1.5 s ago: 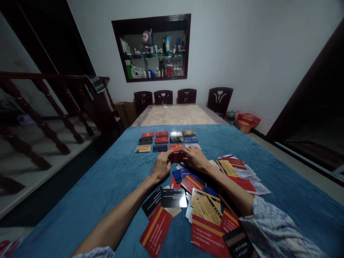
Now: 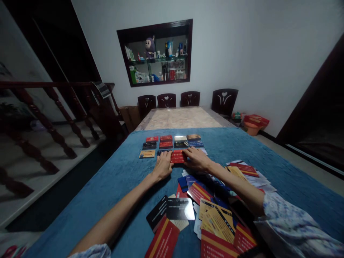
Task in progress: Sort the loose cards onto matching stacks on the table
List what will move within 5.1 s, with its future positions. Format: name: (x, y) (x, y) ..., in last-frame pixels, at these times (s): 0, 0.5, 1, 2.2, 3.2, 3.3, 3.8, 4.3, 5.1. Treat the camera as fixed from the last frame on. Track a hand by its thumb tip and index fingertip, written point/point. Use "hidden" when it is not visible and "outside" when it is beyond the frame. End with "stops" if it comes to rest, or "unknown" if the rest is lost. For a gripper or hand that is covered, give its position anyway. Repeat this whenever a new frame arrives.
red card with white text: (178, 156) (169, 148) (166, 143) stops
blue card with white text: (183, 183) (183, 183) (183, 183) (183, 183) (183, 183) (183, 183) (185, 177) (187, 171) (191, 168)
left hand: (171, 164)/(174, 154) (163, 155)/(166, 148) (160, 148)/(162, 144) (160, 148)/(163, 144) (182, 165)/(186, 160) (185, 169)/(190, 164) (193, 176)/(194, 165) (182, 165)/(187, 165) (188, 169)/(189, 167)
right hand: (185, 163)/(183, 155) (176, 154)/(176, 148) (172, 148)/(171, 143) (174, 147)/(172, 145) (187, 154)/(183, 151) (191, 159)/(187, 155) (197, 171)/(192, 165) (194, 173)/(188, 170) (196, 174)/(191, 166)

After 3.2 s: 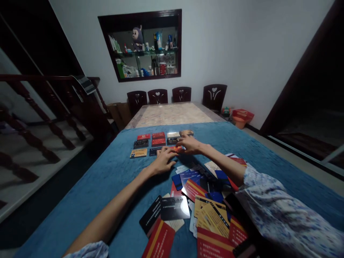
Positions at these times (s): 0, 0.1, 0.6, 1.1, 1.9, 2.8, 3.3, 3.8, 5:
blue card with white text: (178, 182) (178, 182) (179, 175) (181, 169) (185, 166) (183, 158) (184, 158) (182, 157) (191, 142)
left hand: (175, 163)/(180, 157) (179, 166)/(183, 161) (187, 174)/(187, 161) (175, 163)/(181, 162) (181, 167)/(182, 164) (173, 160)/(179, 155) (174, 163)/(180, 154) (174, 162)/(177, 151) (183, 150)/(186, 140)
right hand: (180, 151)/(176, 148) (184, 156)/(180, 152) (191, 168)/(186, 162) (187, 170)/(182, 167) (190, 171)/(185, 163) (193, 159)/(185, 152) (194, 162)/(184, 152) (193, 162)/(183, 150) (198, 149)/(192, 140)

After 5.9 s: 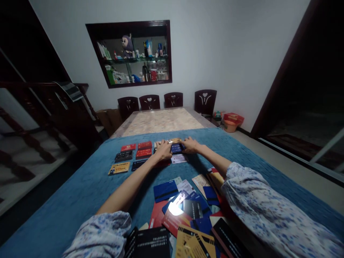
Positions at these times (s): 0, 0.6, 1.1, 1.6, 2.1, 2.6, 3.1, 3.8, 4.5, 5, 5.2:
yellow card with black markings: (201, 183) (201, 183) (201, 183) (201, 183) (201, 183) hidden hidden (199, 174) (198, 175) (197, 177) (196, 174)
left hand: (170, 153)/(172, 147) (171, 153)/(172, 151) (170, 153)/(173, 150) (172, 154)/(175, 150) (178, 165)/(183, 162) (200, 189)/(220, 184) (202, 186)/(211, 184) (188, 179)/(195, 178) (193, 181)/(192, 181) (190, 176)/(191, 178) (186, 173)/(191, 174)
right hand: (183, 152)/(179, 144) (183, 152)/(180, 148) (184, 151)/(181, 147) (190, 151)/(185, 146) (202, 158)/(196, 156) (213, 168)/(206, 166) (207, 168)/(202, 166) (202, 185)/(205, 179) (205, 186)/(202, 180) (205, 182)/(200, 178) (204, 175)/(201, 177)

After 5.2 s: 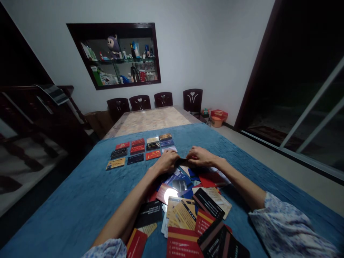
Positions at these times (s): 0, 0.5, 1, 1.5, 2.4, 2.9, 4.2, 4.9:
yellow card with black markings: (183, 161) (183, 157) (181, 156) (180, 156) (177, 157) (168, 163) (126, 166) (116, 165)
left hand: (175, 162)/(179, 162) (172, 158)/(179, 155) (172, 159)/(177, 155) (171, 160)/(177, 153) (169, 164)/(173, 153) (162, 170)/(164, 161) (117, 175)/(125, 164) (108, 173)/(115, 167)
right hand: (189, 161)/(187, 163) (188, 157)/(183, 153) (188, 158)/(184, 152) (188, 158)/(183, 150) (183, 161)/(181, 152) (176, 167)/(173, 157) (135, 171)/(135, 166) (123, 169)/(125, 164)

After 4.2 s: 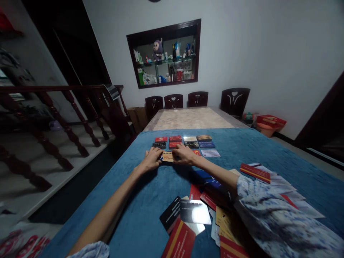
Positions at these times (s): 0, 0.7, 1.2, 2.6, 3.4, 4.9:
yellow card with black markings: (168, 156) (158, 153) stops
blue card with white text: (202, 174) (202, 174) (202, 174) (202, 174) (197, 175) (194, 165)
left hand: (158, 162)/(165, 154) (150, 158)/(155, 155) (150, 158)/(154, 156) unknown
right hand: (174, 162)/(174, 158) (163, 158)/(164, 154) (163, 157)/(164, 155) (204, 154)/(203, 156) (207, 174)/(202, 172) (206, 167)/(199, 160)

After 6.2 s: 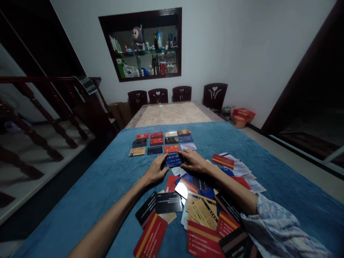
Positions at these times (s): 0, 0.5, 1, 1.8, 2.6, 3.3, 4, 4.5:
blue card with white text: (173, 160) (175, 161) (180, 153) (184, 138) stops
left hand: (168, 168)/(169, 154) (168, 167)/(171, 156) (173, 158)/(176, 150) (179, 144)/(180, 139) (181, 142)/(182, 138) (181, 142)/(182, 139) (178, 149)/(181, 147) (176, 164)/(174, 165)
right hand: (182, 166)/(176, 153) (182, 166)/(177, 155) (186, 158)/(183, 149) (191, 143)/(190, 139) (192, 141)/(188, 138) (192, 141)/(189, 139) (195, 143)/(190, 138) (189, 156)/(185, 155)

